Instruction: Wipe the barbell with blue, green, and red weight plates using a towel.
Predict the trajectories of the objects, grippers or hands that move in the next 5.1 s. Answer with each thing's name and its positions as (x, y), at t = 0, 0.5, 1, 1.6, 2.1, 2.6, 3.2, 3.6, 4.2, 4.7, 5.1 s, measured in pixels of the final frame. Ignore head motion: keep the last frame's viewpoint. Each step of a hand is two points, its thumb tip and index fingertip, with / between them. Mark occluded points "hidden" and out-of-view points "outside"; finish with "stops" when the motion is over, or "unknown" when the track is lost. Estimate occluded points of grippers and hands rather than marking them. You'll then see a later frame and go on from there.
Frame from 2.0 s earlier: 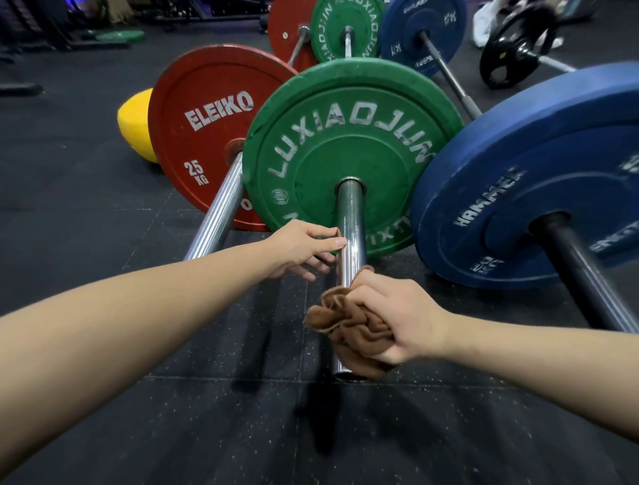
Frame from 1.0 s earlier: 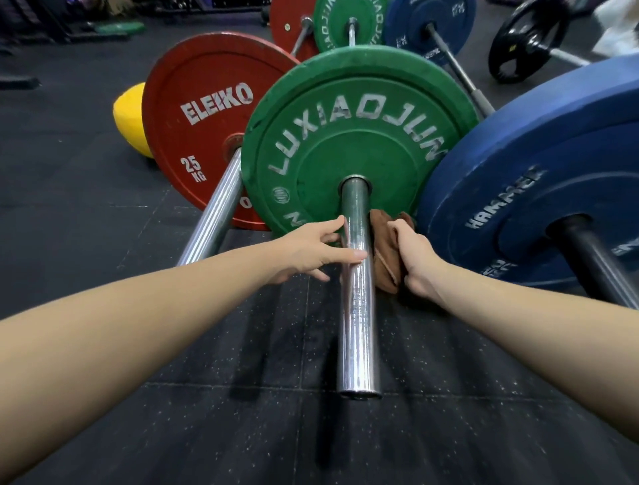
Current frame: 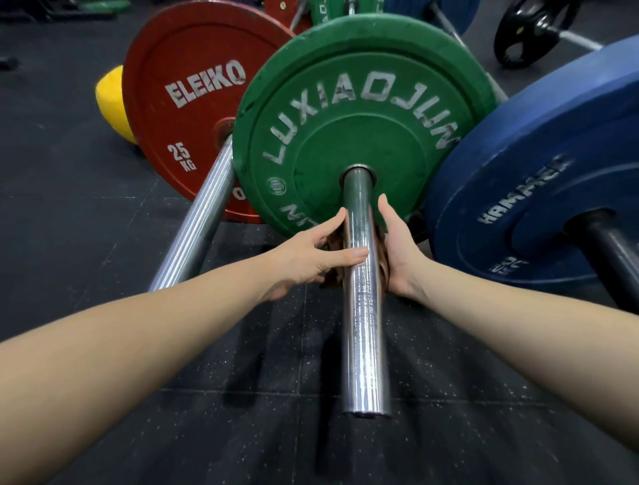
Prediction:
brown towel: (381, 262) (381, 238) (380, 243) (388, 289) (390, 301) (391, 304) (395, 339) (403, 355) (404, 370) (410, 379) (427, 297)
left hand: (370, 252)/(349, 203) (370, 252)/(350, 205) (369, 252)/(347, 207) (372, 252)/(348, 209) (370, 255)/(345, 212) stops
right hand: (380, 198)/(343, 229) (395, 175)/(349, 214) (394, 182)/(349, 217) (393, 206)/(347, 246) (388, 215)/(345, 251) (382, 214)/(342, 252) (384, 241)/(343, 285) (381, 256)/(347, 304) (389, 263)/(347, 313) (375, 273)/(344, 311) (415, 212)/(381, 269)

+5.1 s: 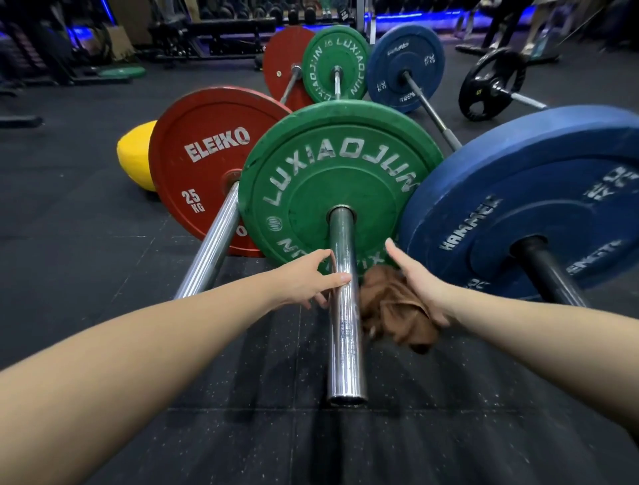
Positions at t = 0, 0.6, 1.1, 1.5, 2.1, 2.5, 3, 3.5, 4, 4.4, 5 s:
brown towel: (396, 308) (364, 241) (371, 278) (364, 250) (366, 257) (372, 302) (367, 291) (368, 294) (372, 343) (376, 374) (374, 371)
right hand: (382, 240)/(360, 288) (360, 215)/(357, 223) (360, 251)/(358, 260) (356, 229)/(352, 230) (357, 231)/(352, 234) (361, 269)/(355, 270) (361, 261)/(358, 266) (360, 263)/(355, 266) (362, 301)/(358, 306) (362, 326)/(362, 334) (355, 327)/(368, 326)

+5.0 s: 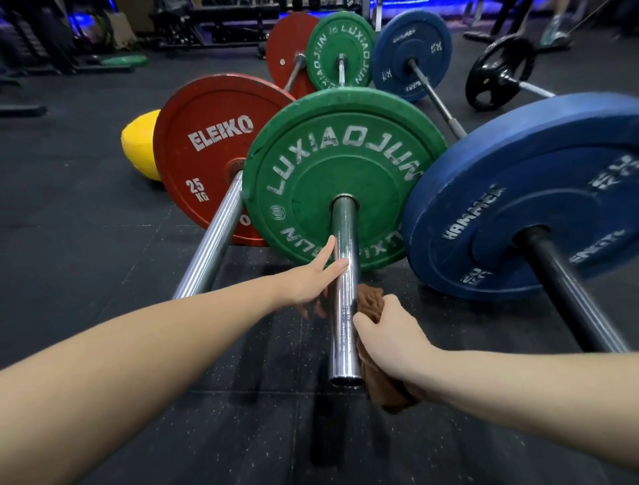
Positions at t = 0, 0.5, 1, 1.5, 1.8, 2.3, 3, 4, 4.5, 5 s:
brown towel: (374, 355) (330, 234) (296, 245) (315, 209) (321, 214) (326, 227) (330, 223) (325, 227) (318, 263) (323, 231)
left hand: (351, 256)/(333, 230) (315, 194)/(349, 229) (294, 219)/(299, 225) (312, 212)/(303, 206) (324, 202)/(322, 201) (327, 215)/(327, 215) (329, 216)/(332, 214) (325, 214)/(328, 214) (326, 245)/(329, 246) (327, 215)/(330, 216)
right hand: (357, 313)/(369, 312) (333, 201)/(322, 199) (314, 209)/(299, 218) (335, 235)/(354, 227) (334, 236)/(356, 220) (334, 236)/(355, 221) (336, 235)/(355, 219) (343, 227)/(354, 219) (347, 224)/(347, 224) (349, 227)/(354, 221)

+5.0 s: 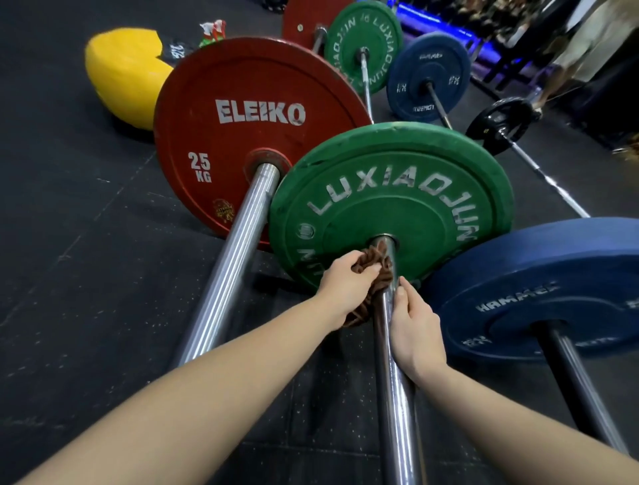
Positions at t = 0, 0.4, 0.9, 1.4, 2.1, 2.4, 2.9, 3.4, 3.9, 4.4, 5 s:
brown towel: (369, 278) (376, 315) (373, 301) (379, 278) (374, 309) (382, 364) (379, 344) (382, 435) (365, 457) (292, 300) (288, 231)
left hand: (379, 263)/(381, 264) (380, 300)/(382, 301) (381, 284)/(383, 286) (382, 269)/(383, 267) (377, 292)/(379, 290) (382, 351)/(382, 360) (383, 329)/(378, 339) (379, 405)/(366, 422) (377, 393)/(361, 416) (276, 252)/(278, 263) (201, 196)/(210, 204)
right hand: (405, 286)/(402, 274) (408, 286)/(401, 274) (407, 285)/(402, 274) (410, 284)/(401, 274) (409, 297)/(390, 313) (409, 295)/(391, 306) (405, 289)/(391, 281) (408, 292)/(398, 291) (408, 291)/(401, 297) (333, 265)/(329, 274) (276, 223)/(295, 212)

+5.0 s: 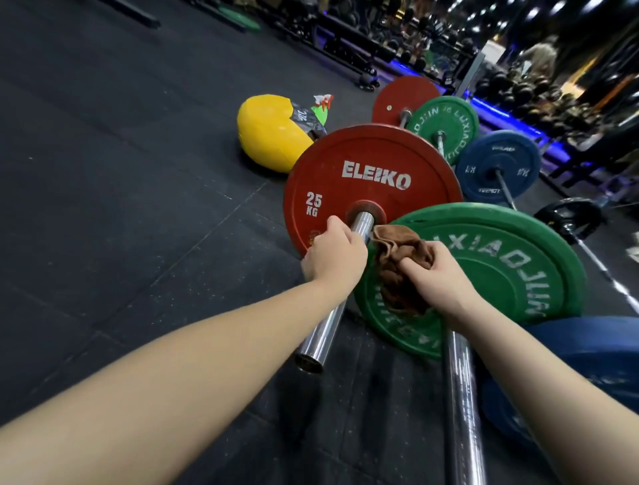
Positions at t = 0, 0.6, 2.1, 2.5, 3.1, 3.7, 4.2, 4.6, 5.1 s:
brown towel: (399, 266) (364, 199) (340, 218) (344, 212) (335, 236) (340, 246) (345, 237) stops
left hand: (350, 228)/(350, 234) (347, 296)/(332, 242) (348, 251)/(331, 244) (346, 253)/(333, 244) (341, 247)/(336, 243) (340, 248)/(333, 250) (338, 248)/(326, 255) (335, 245)/(319, 270) (328, 241)/(317, 270)
right hand: (396, 258)/(405, 254) (376, 207)/(370, 177) (351, 221)/(347, 211) (360, 215)/(359, 206) (346, 243)/(341, 225) (344, 251)/(343, 245) (351, 243)/(348, 235) (350, 251)/(350, 241) (351, 245)/(348, 238)

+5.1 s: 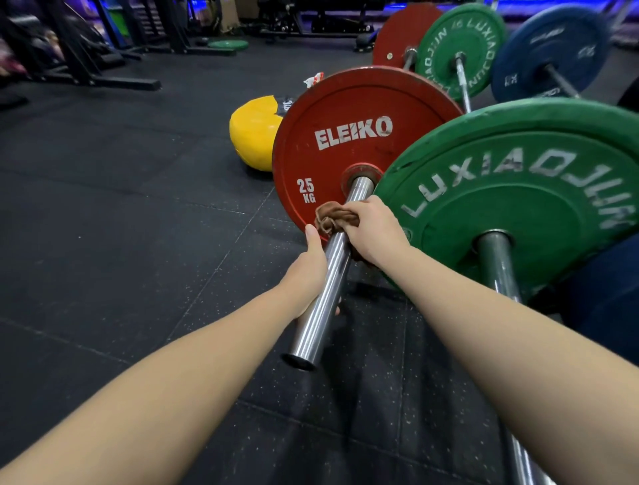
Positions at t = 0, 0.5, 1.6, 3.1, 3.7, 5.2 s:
brown towel: (335, 217) (336, 257) (310, 288) (314, 223) (326, 213) (343, 205)
left hand: (308, 224)/(319, 258) (291, 220)/(318, 255) (271, 217)/(313, 264) (313, 223)/(314, 222) (339, 221)/(345, 222) (348, 201)/(366, 215)
right hand: (341, 219)/(338, 213) (328, 263)/(323, 258) (306, 292)/(306, 283) (338, 224)/(366, 210) (337, 223)/(367, 208) (336, 226)/(362, 206)

